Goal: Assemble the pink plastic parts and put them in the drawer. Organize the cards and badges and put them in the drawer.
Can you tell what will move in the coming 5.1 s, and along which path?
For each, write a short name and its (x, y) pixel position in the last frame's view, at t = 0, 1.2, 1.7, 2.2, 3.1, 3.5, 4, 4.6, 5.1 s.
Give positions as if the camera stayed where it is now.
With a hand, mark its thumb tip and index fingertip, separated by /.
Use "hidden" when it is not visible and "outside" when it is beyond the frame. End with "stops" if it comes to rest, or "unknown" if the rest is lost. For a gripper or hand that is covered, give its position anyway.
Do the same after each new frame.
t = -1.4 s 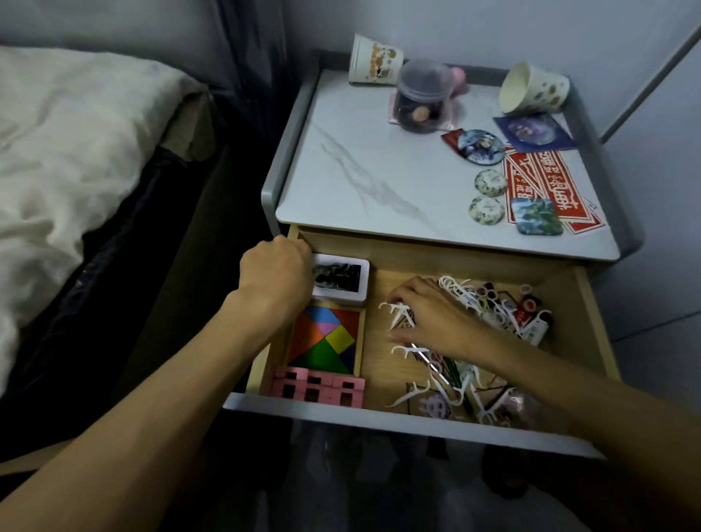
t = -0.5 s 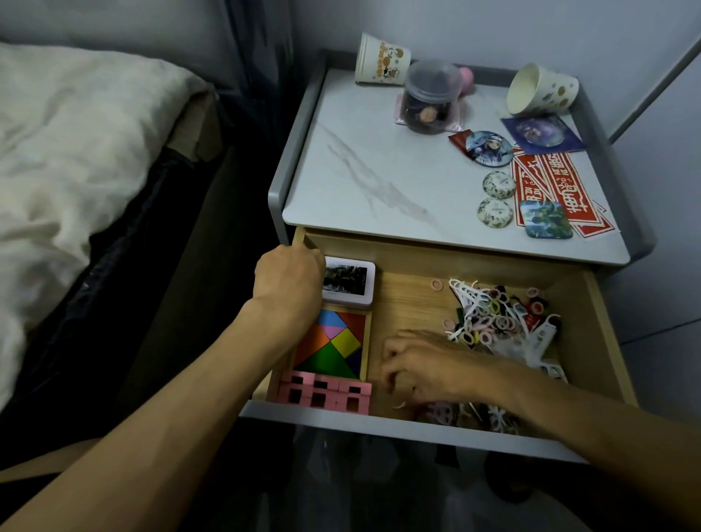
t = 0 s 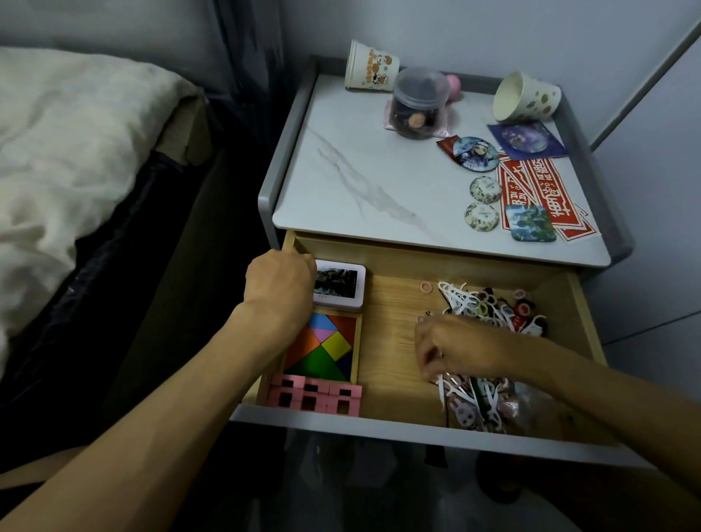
purple Honkai Star Rail badge card: (527, 139) (527, 139) (517, 133) (527, 124) (381, 155) (373, 163) (379, 170) (427, 207) (432, 203)
small red and white packet: (447, 145) (447, 145) (447, 145) (447, 145) (448, 144) (439, 148) (444, 131) (489, 172) (527, 207)
green square picture badge: (530, 223) (530, 223) (530, 223) (530, 223) (530, 223) (530, 223) (530, 223) (520, 213) (517, 231)
pile of white floss picks and hair ties: (480, 356) (479, 332) stops
spotted paper cup: (526, 99) (526, 99) (526, 99) (526, 99) (526, 99) (526, 99) (534, 104) (545, 122) (545, 122)
left hand: (297, 267)/(301, 258) (426, 183)/(422, 175) (439, 176)/(434, 171) (458, 159)/(450, 169) (370, 152)/(370, 148) (363, 158)/(363, 157) (370, 167)/(368, 165) (424, 196)/(401, 177) (429, 200)/(410, 145)
right hand: (416, 365)/(419, 361) (518, 182)/(521, 171) (496, 147)/(525, 137) (535, 144)/(546, 122) (446, 152)/(472, 144) (427, 164)/(450, 153) (446, 117)/(447, 108) (498, 225)/(531, 205) (492, 228)/(529, 204)

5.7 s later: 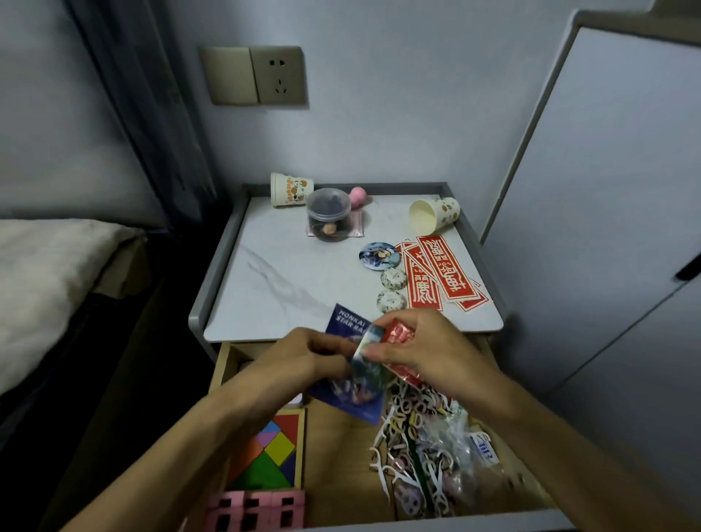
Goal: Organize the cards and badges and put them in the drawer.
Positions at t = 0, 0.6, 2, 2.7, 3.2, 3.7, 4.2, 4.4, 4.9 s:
purple Honkai Star Rail badge card: (350, 367) (279, 390) (166, 407) (169, 400) (183, 406) (235, 412) (253, 443) (250, 448) (268, 455)
small red and white packet: (401, 349) hidden (284, 370) (277, 368) (282, 374) stops
green square picture badge: (369, 353) (298, 362) (263, 377) (249, 376) (257, 377) (254, 377) stops
left hand: (361, 371)/(378, 368) (292, 371)/(297, 376) (197, 381)/(193, 378) (199, 368)/(197, 369) (206, 380)/(215, 378) (250, 401)/(237, 365) (232, 378)/(218, 385) (235, 377)/(218, 385) (251, 363)/(238, 365)
right hand: (359, 354)/(361, 337) (301, 350)/(300, 340) (278, 377)/(284, 371) (275, 372)/(280, 370) (289, 366)/(292, 379) (275, 376)/(277, 395) (286, 431)/(283, 439) (281, 437)/(283, 442) (304, 405)/(311, 416)

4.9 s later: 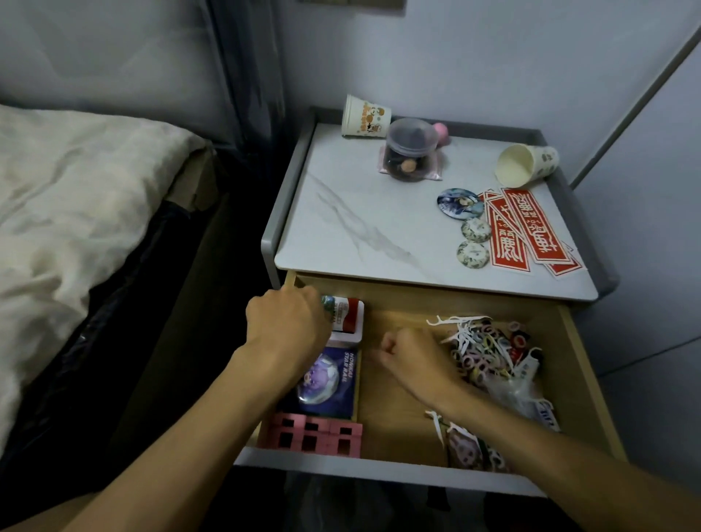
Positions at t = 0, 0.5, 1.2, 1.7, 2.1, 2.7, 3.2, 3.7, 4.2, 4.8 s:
stack of red talisman cards: (526, 229) (522, 224) (530, 268) (488, 254) (390, 264) (406, 261) (422, 266) (458, 264) (427, 284) (421, 282)
left hand: (327, 296)/(311, 297) (438, 283)/(432, 276) (462, 294)/(461, 294) (483, 230)/(510, 260) (379, 253)/(388, 250) (367, 242)/(379, 247) (388, 243)/(389, 249) (388, 287)/(377, 285) (408, 264)/(408, 262) (416, 271)/(411, 259)
right hand: (372, 346)/(379, 357) (502, 253)/(506, 222) (516, 329)/(524, 272) (505, 301)/(520, 235) (399, 337)/(403, 253) (450, 262)/(437, 258) (441, 274)/(431, 261) (468, 266)/(455, 257) (441, 279)/(430, 275) (447, 270)/(442, 264)

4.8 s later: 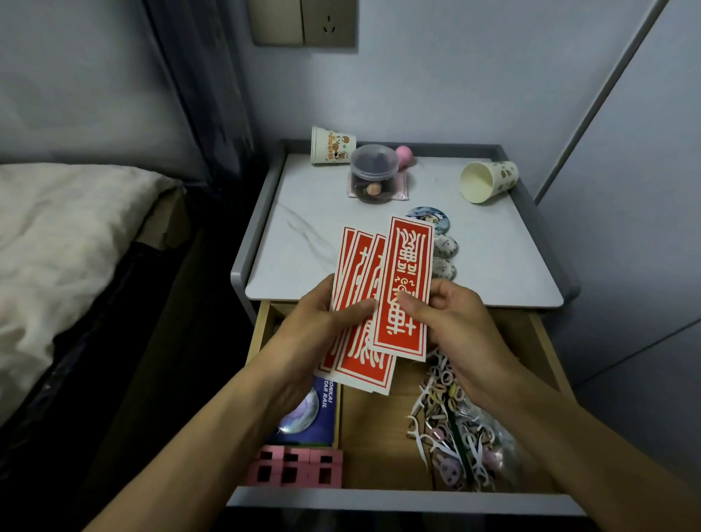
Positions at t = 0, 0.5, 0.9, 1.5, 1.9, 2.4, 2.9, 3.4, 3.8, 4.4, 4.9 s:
stack of red talisman cards: (379, 304) (373, 297) (363, 292) (428, 347) (419, 315) (414, 296) (403, 290) (314, 325) (356, 405) (344, 392) (377, 368)
left hand: (372, 294)/(370, 282) (373, 296)/(368, 275) (314, 267)/(333, 272) (387, 384)/(405, 367) (386, 363)/(406, 346) (403, 328)/(411, 328) (389, 321)/(381, 312) (327, 309)/(330, 314) (280, 353)/(273, 342) (288, 358)/(282, 344) (371, 353)/(367, 344)
right hand: (404, 290)/(402, 284) (400, 292)/(399, 288) (442, 291)/(429, 283) (421, 305)/(435, 256) (409, 264)/(431, 229) (401, 256)/(427, 224) (387, 262)/(415, 233) (357, 317)/(344, 318) (394, 383)/(387, 395) (373, 375)/(377, 374) (499, 385)/(482, 381)

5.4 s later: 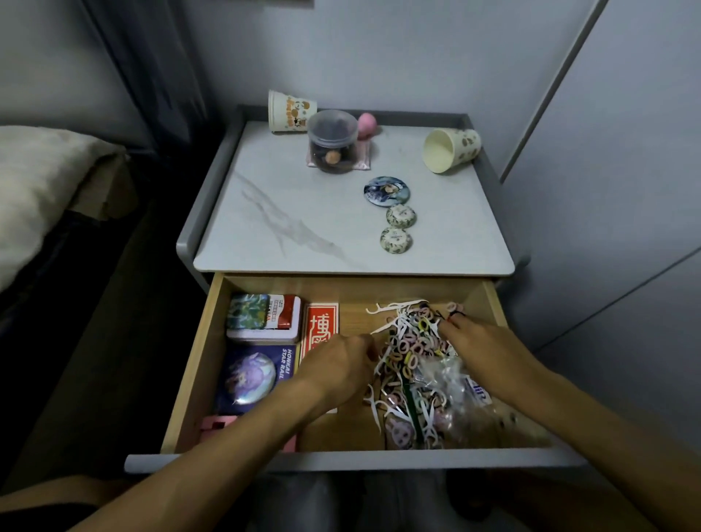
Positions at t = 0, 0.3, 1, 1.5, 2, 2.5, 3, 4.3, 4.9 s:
green pencil: (411, 406) (411, 406) (419, 364) (391, 352) (367, 361) (366, 360) (366, 358) (356, 351) (355, 350)
clear plastic bag: (449, 386) (454, 394) (463, 408) (465, 407) (457, 396) stops
left hand: (370, 363)/(379, 356) (367, 366)/(374, 366) (381, 369)/(382, 363) (381, 325)/(387, 332) (365, 323)/(372, 332) (365, 323)/(372, 331) (363, 323)/(371, 331) (352, 313)/(361, 321) (352, 314)/(361, 323)
right hand: (462, 350)/(432, 334) (396, 399)/(382, 393) (419, 379)/(413, 354) (397, 360)/(396, 348) (429, 363)/(422, 341) (441, 330)/(440, 311) (441, 353)/(433, 352) (414, 332)/(429, 337) (414, 306)/(434, 324)

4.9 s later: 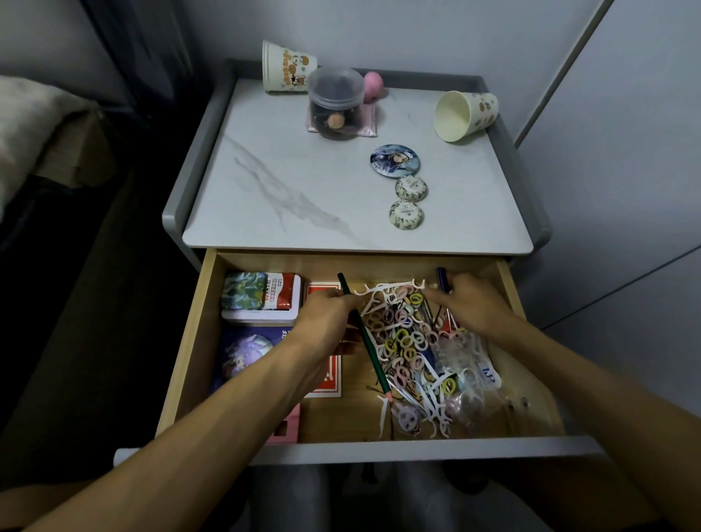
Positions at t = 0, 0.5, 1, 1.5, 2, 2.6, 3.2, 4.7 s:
green pencil: (364, 335) (362, 334) (356, 335) (354, 339) (372, 337) (351, 277) (297, 295) (329, 322)
blue-handled screwdriver: (445, 289) (447, 274) (424, 289) (426, 287) (460, 275) (412, 240) (339, 274) (247, 242)
clear gel pen: (427, 312) (427, 312) (429, 309) (432, 306) (435, 303) (360, 289) (305, 288) (226, 249)
left hand: (359, 296)/(369, 305) (357, 296)/(367, 304) (351, 296)/(361, 303) (349, 297)/(360, 306) (372, 293)/(383, 302) (381, 278)/(388, 298) (311, 259)/(335, 281) (279, 246)/(263, 267)
right hand: (422, 287)/(444, 305) (439, 283)/(446, 300) (426, 295)/(434, 299) (411, 302)/(431, 312) (439, 276)/(444, 272) (371, 245)/(377, 260) (323, 235)/(312, 262) (291, 280)/(278, 289)

